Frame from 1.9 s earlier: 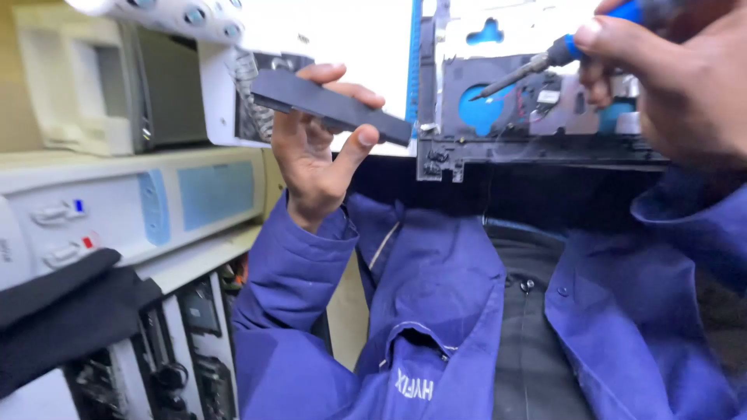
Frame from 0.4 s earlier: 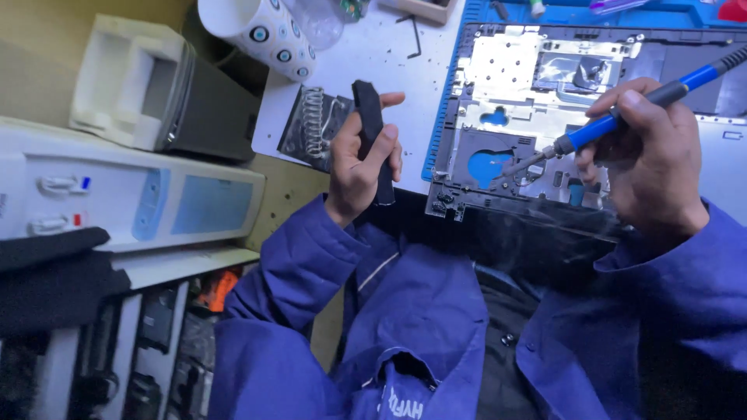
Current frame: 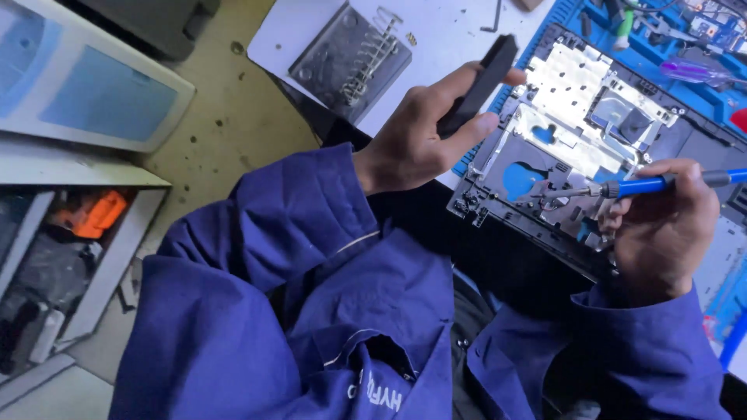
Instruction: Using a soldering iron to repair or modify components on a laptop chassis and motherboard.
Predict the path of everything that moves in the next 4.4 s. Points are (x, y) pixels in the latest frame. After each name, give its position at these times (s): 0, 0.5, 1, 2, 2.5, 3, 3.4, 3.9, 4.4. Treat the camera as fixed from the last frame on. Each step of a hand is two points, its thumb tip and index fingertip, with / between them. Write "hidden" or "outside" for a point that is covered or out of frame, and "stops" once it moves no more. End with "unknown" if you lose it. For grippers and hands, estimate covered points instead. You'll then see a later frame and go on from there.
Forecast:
blue and grey soldering iron: (659, 183) (623, 196) (618, 196) (616, 202) (625, 206) (630, 203) (626, 208) (583, 211) (581, 217)
black plastic strip: (479, 86) (510, 112) (504, 152) (478, 144) (474, 144) (474, 145) (473, 130) stops
left hand: (493, 118)/(521, 82) (504, 147)/(527, 113) (459, 198)/(485, 171) (466, 191)/(484, 151) (472, 196)/(486, 153) (481, 201)/(487, 153) (479, 152)/(487, 141) (472, 146)/(491, 137) (487, 151)/(490, 139)
right hand: (686, 166)/(645, 178) (611, 195)/(611, 190) (605, 195)/(597, 190) (586, 201)/(591, 192) (592, 201)/(598, 194) (596, 196)/(602, 190) (592, 208)/(593, 193) (553, 216)/(549, 200) (547, 222)/(548, 213)

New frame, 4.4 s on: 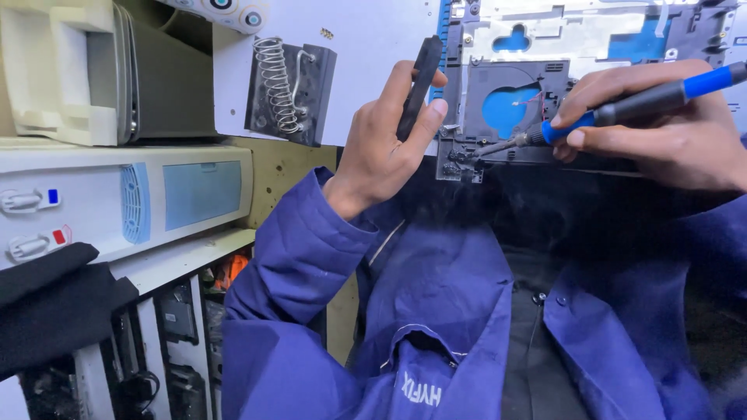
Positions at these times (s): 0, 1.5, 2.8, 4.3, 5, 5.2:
left hand: (440, 104)/(442, 86) (451, 110)/(443, 90) (452, 118)/(448, 92) stops

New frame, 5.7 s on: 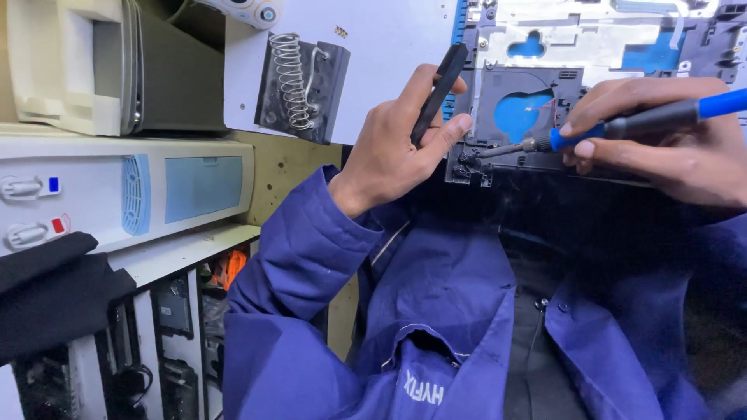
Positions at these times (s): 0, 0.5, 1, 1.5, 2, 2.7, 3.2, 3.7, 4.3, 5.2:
blue and grey soldering iron: (616, 128) (625, 129) (609, 132) (606, 134) (618, 122) (626, 116) (614, 123) (627, 122) (638, 110) (633, 111)
right hand: (575, 150)/(563, 139) (582, 149)/(573, 138) (570, 153)/(560, 137) (563, 159)/(561, 141) (575, 148)/(570, 132) (584, 139)/(572, 125) (576, 147)/(567, 134) (585, 145)/(575, 131) (586, 135)/(593, 114) (586, 135)/(591, 112)

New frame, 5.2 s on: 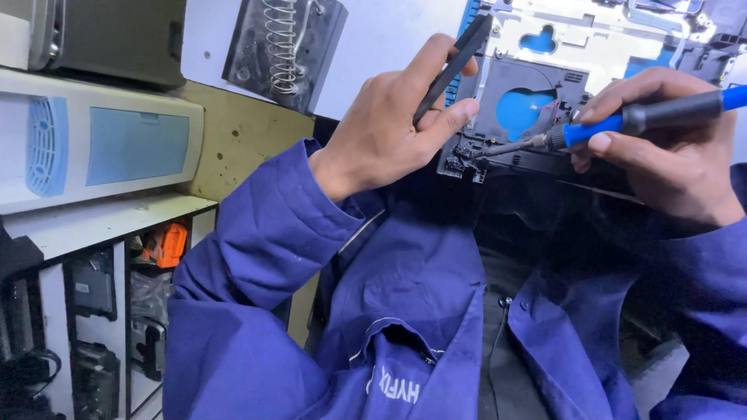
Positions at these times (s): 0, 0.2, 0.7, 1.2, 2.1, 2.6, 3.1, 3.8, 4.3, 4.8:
blue and grey soldering iron: (634, 119) (631, 120) (631, 119) (637, 124) (619, 135) (600, 49) (533, 36) (531, 36) (567, 18) (537, 44)
black plastic strip: (453, 69) (452, 70) (452, 70) (450, 66) (450, 61) (418, 36) (406, 25) (412, 30) (408, 34) (408, 36)
left hand: (472, 108)/(468, 76) (473, 108)/(469, 76) (471, 108)/(467, 76) (468, 104)/(465, 74) (466, 103)/(459, 73) (417, 64)/(444, 55) (399, 49)/(434, 41) (403, 56)/(438, 46) stops
right hand: (585, 137)/(592, 115) (583, 137)/(590, 115) (584, 137)/(589, 116) (585, 145)/(587, 117) (570, 154)/(572, 132) (562, 73)/(564, 55) (509, 61)/(510, 58) (507, 57)/(506, 60) (543, 39)/(538, 47) (504, 61)/(510, 62)

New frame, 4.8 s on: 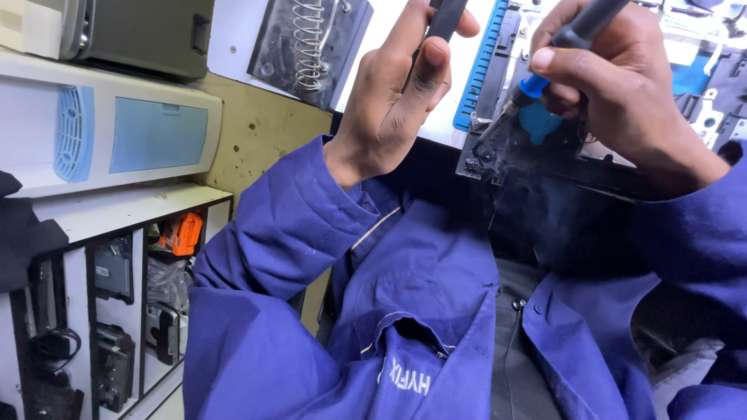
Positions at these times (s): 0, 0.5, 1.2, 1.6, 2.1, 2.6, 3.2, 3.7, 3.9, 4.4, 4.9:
blue and grey soldering iron: (570, 40) (570, 37) (566, 42) (623, 25) (674, 152) (637, 168) (621, 167) (618, 167) (611, 177) (606, 179) (633, 178)
black plastic strip: (441, 27) (439, 29) (450, 10) (438, 22) (444, 25) stops
left hand: (434, 48)/(469, 33) (431, 49)/(469, 36) (440, 43)/(470, 29) (436, 37)/(466, 27) (445, 38)/(468, 31) stops
right hand: (534, 56)/(541, 57) (537, 53)/(545, 56) (533, 63)/(539, 65) (575, 45)/(575, 47) (605, 152)/(641, 151) (578, 162)/(606, 166) (569, 164)/(590, 161) (568, 165)/(586, 161) (561, 177)/(578, 170) (559, 182)/(570, 169) (582, 180)/(597, 170)

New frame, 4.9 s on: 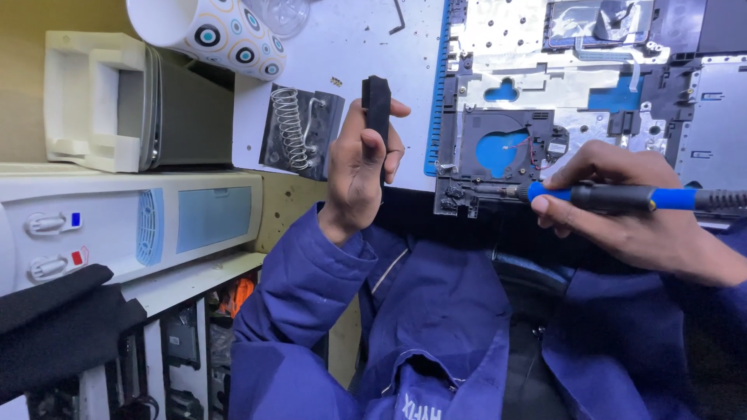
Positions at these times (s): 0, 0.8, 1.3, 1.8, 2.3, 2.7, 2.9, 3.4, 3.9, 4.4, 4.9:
blue and grey soldering iron: (585, 197) (572, 214) (562, 221) (565, 220) (612, 200) (604, 131) (591, 109) (552, 131) (504, 107) (491, 96) (485, 99)
black plastic strip: (377, 120) (370, 117) (367, 120) (368, 120) (368, 119) (357, 126) (351, 133) (356, 136) (350, 142) (350, 150) (345, 158)
left hand: (369, 135)/(406, 115) (363, 139)/(404, 119) (359, 145)/(402, 121) (360, 145)/(402, 124) (359, 145)/(402, 124) (345, 154)/(397, 126) (334, 158)/(390, 121) (337, 158)/(392, 107) (329, 160)/(393, 112) (334, 162)/(402, 119) (330, 168)/(395, 143)
right hand: (541, 206)/(553, 195) (526, 216)/(543, 201) (519, 219)/(530, 209) (522, 220)/(536, 210) (552, 212)/(572, 194) (555, 158)/(547, 131) (523, 139)/(548, 120) (497, 155)/(521, 132) (463, 142)/(488, 124) (457, 114)/(477, 113) (450, 118)/(471, 119)

